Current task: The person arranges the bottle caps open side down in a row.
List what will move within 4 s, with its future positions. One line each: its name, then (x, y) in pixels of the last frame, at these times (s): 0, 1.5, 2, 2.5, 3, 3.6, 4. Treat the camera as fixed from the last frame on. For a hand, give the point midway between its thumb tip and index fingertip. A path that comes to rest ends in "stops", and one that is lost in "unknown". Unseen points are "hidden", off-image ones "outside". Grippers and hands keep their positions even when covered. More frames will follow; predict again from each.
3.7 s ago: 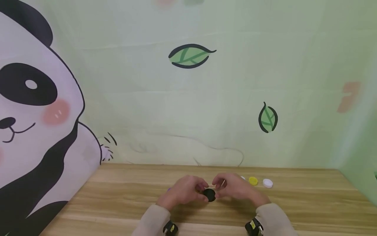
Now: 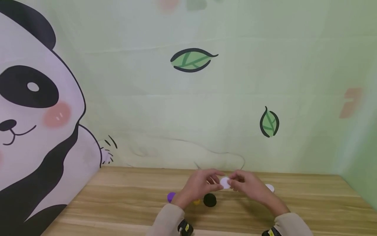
plain white bottle cap: (225, 183) (226, 189) (226, 191) (225, 194) (225, 196) stops
left hand: (219, 177) (220, 185) (219, 187) (219, 188) (219, 192) stops
right hand: (222, 177) (222, 185) (222, 187) (222, 189) (222, 191) stops

